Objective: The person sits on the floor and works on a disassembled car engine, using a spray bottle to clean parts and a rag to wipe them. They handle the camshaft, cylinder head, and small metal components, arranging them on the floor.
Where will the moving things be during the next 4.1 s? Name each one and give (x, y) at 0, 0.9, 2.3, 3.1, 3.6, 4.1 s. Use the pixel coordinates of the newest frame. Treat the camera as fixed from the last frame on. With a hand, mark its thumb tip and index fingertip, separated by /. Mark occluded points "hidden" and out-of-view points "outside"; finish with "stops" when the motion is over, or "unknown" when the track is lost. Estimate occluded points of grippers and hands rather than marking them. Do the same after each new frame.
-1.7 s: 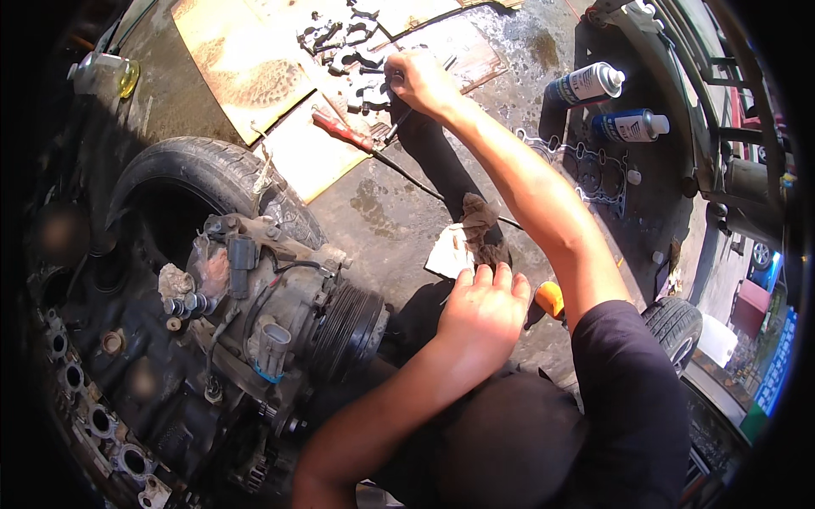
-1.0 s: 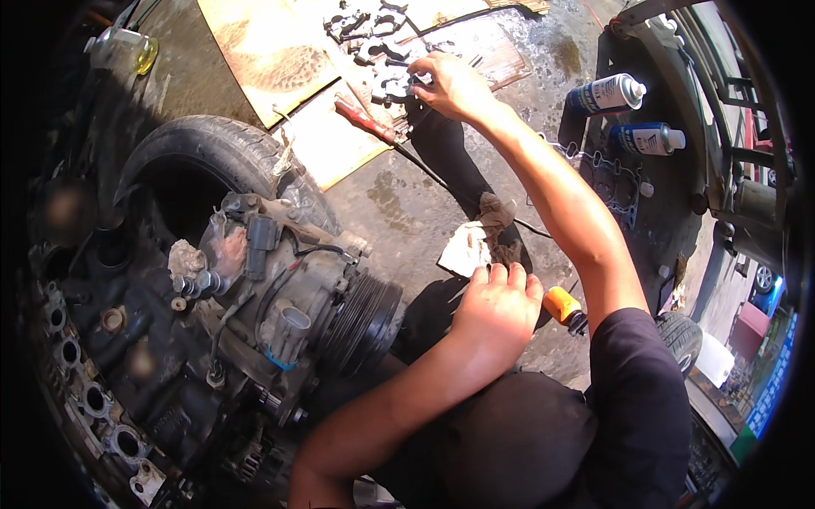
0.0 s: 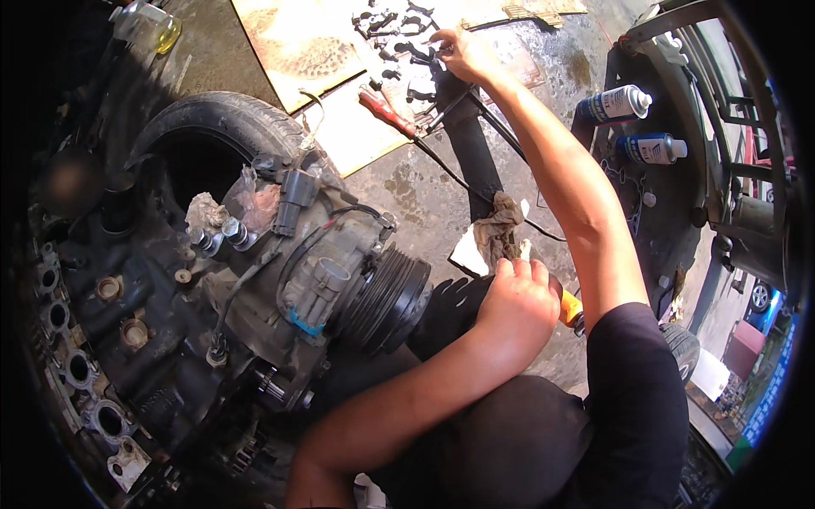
silver camshaft bearing cap: hidden (436, 39) (532, 202) (517, 195) (532, 187) (507, 176)
dark metal bolt: hidden hidden (557, 168) (524, 176) (530, 171) (505, 159)
left hand: (540, 301)/(539, 286) (543, 300)/(542, 288) (547, 225)/(532, 186) (532, 228)/(517, 186) (548, 216)/(522, 171) (537, 199)/(504, 159)
right hand: (436, 51)/(433, 37) (427, 40)/(432, 31) (560, 169)/(557, 155) (536, 181)/(538, 166) (509, 111)/(501, 105) (436, 95)/(445, 89)

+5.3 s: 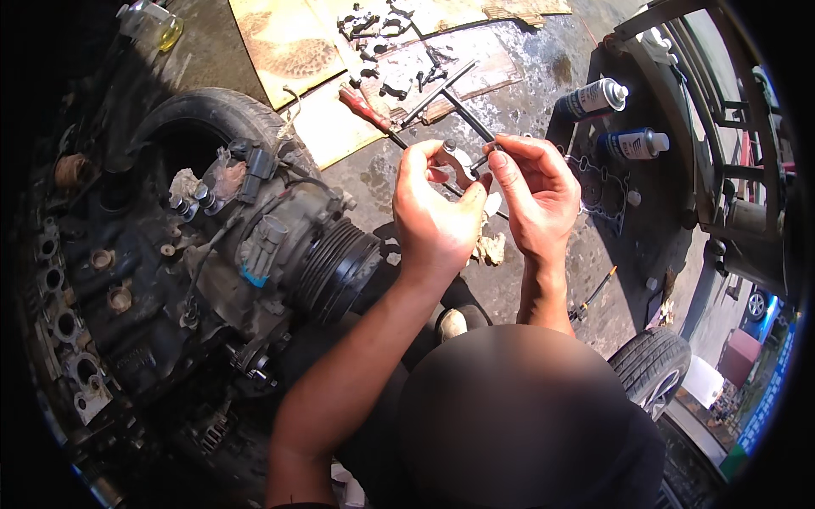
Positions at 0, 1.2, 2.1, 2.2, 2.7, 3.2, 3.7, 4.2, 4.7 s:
silver camshaft bearing cap: (456, 165) (467, 157) (337, 129) stops
silver camshaft bearing cap: hidden hidden hidden hidden hidden hidden (433, 98) (453, 140) (448, 151)
dark metal bolt: hidden hidden hidden hidden hidden hidden hidden (480, 136) (465, 165)
left hand: (484, 183)/(449, 149) (471, 183)/(449, 140) (489, 259)/(480, 242) (500, 261)/(490, 243) (501, 263)/(494, 246) (495, 257)/(488, 245) (482, 165)/(408, 126) (478, 165)/(433, 120) (477, 172)/(439, 134)
right hand: (494, 161)/(499, 143) (473, 172)/(474, 145) (414, 63)/(405, 50) (437, 66)/(431, 51) (410, 81)/(411, 69) (372, 63)/(368, 61) (445, 99)/(423, 78) (493, 147)/(479, 122) (487, 175)/(472, 156)

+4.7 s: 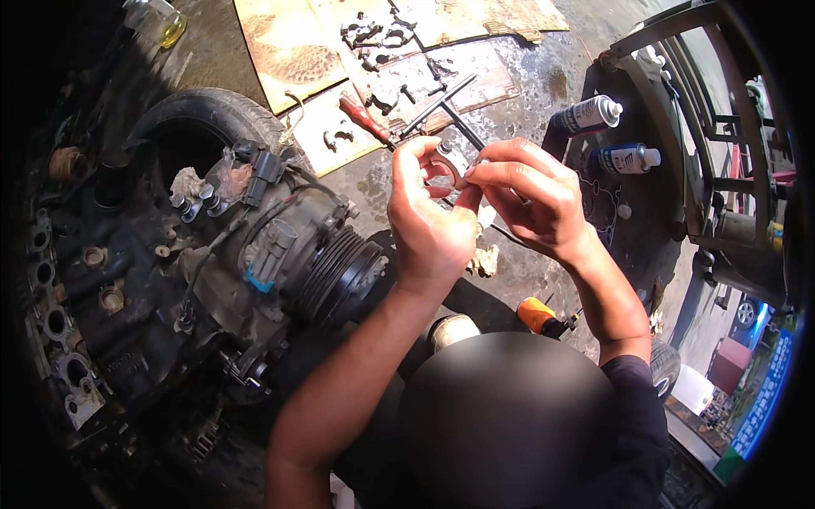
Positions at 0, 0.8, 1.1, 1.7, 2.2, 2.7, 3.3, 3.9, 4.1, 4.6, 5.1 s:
silver camshaft bearing cap: (450, 163) (435, 158) (391, 102) (349, 83) stops
silver camshaft bearing cap: hidden hidden hidden hidden hidden hidden (427, 70) (474, 165) (452, 167) (458, 167) (463, 175)
dark metal bolt: hidden hidden hidden hidden hidden hidden hidden hidden (428, 68) (454, 121) (467, 149)
left hand: (476, 184)/(441, 146) (464, 170)/(436, 144) (436, 165)/(396, 142) (497, 260)/(489, 241) (492, 273)/(487, 260) (496, 280)/(495, 269) (500, 215)/(474, 158) (499, 188)/(461, 138) (482, 185)/(447, 141) (483, 187)/(449, 142) (471, 194)/(458, 143)
right hand: (486, 187)/(474, 168) (460, 194)/(436, 159) (394, 118)/(381, 97) (355, 92)/(342, 81) (415, 51)/(408, 39) (416, 34)/(414, 17) (428, 50)/(423, 53) (457, 105)/(450, 109) (428, 79)/(441, 72) (469, 123)/(465, 113) (484, 155)/(481, 141)

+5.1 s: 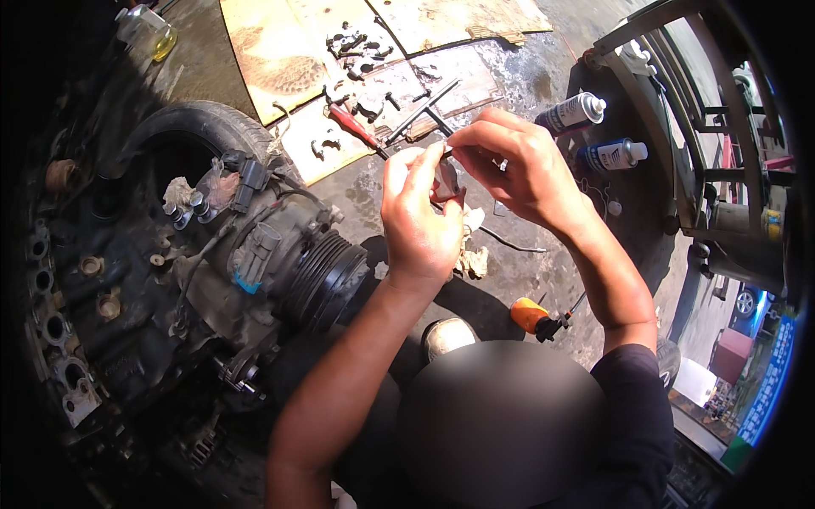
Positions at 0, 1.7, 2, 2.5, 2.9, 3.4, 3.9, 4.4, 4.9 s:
silver camshaft bearing cap: (446, 178) hidden hidden (480, 223) (465, 199) (464, 199) (461, 199) (454, 197) (456, 194)
dark metal bolt: (447, 151) hidden hidden (478, 204) (463, 181) (463, 182) (458, 180) (453, 179) hidden
dark metal bolt: hidden hidden hidden (503, 192) (481, 207) (485, 208) (483, 206) hidden hidden
left hand: (455, 196)/(439, 147) (476, 338)/(478, 324) (476, 328)/(473, 321) (495, 243)/(481, 198) (486, 219)/(465, 171) (477, 220)/(464, 171) (471, 219)/(456, 168) (471, 217)/(445, 177) (471, 217)/(448, 176)
right hand: (464, 157)/(461, 143) (365, 284)/(355, 276) (345, 266)/(339, 262) (502, 164)/(490, 159) (501, 211)/(492, 189) (504, 207)/(490, 187) (495, 205)/(484, 187) (476, 206)/(464, 179) (476, 202)/(460, 181)

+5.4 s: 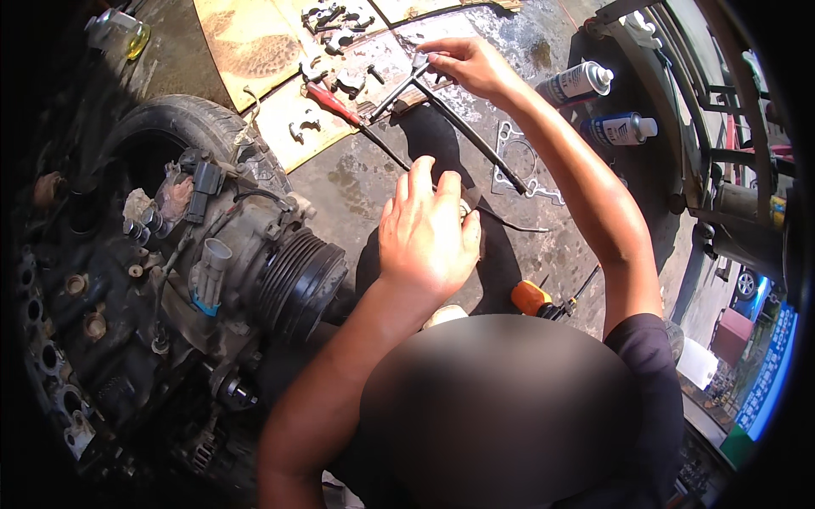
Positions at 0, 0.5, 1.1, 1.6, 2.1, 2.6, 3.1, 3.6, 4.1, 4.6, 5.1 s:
silver camshaft bearing cap: (422, 60) (365, 70) hidden hidden hidden hidden (348, 84) stops
silver camshaft bearing cap: hidden hidden hidden hidden outside outside (456, 159) (447, 167) (453, 166) (456, 174) (453, 183)
dark metal bolt: hidden hidden hidden hidden hidden hidden (489, 129) (485, 133) (474, 160) (466, 159) hidden
left hand: (469, 216)/(450, 177) (481, 259)/(472, 242) (475, 261)/(472, 247) (476, 267)/(477, 245) (486, 265)/(481, 249) (488, 228)/(477, 196) (468, 167)/(466, 164) (451, 174)/(440, 158) (450, 185)/(440, 158) (462, 183)/(446, 169) (463, 184)/(456, 168)
right hand: (425, 64)/(416, 54) (378, 74)/(370, 59) outside outside outside outside (486, 129)/(476, 122) (507, 134)/(496, 134) (482, 172)/(494, 160) (507, 155)/(491, 144) (473, 176)/(479, 165)

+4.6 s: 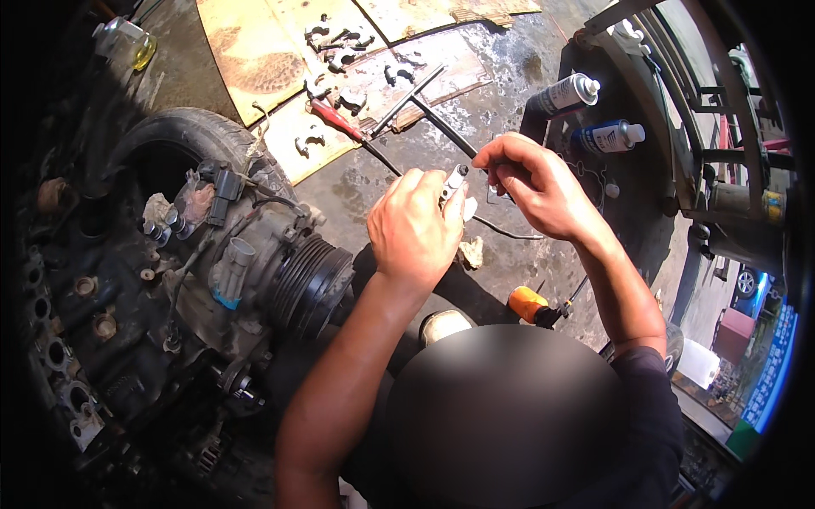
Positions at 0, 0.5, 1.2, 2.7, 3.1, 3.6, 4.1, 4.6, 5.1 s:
silver camshaft bearing cap: (453, 183) (451, 191) (459, 192) (354, 14) hidden hidden hidden hidden hidden
dark metal bolts: hidden hidden hidden hidden hidden hidden hidden outside (359, 3)
left hand: (459, 191)/(444, 179) (460, 193)/(454, 178) (460, 198)/(454, 189) (479, 265)/(478, 248) (475, 262)/(471, 248) (480, 265)/(475, 255) (480, 271)/(478, 259) (483, 269)/(481, 250) (484, 281)/(481, 264)
right hand: (500, 164)/(485, 154) (469, 184)/(474, 174) (466, 200)/(472, 188) (364, 25)/(351, 20) (351, 24)/(347, 21) (353, 37)/(359, 30) (336, 42)/(347, 40) outside outside/(350, 5)

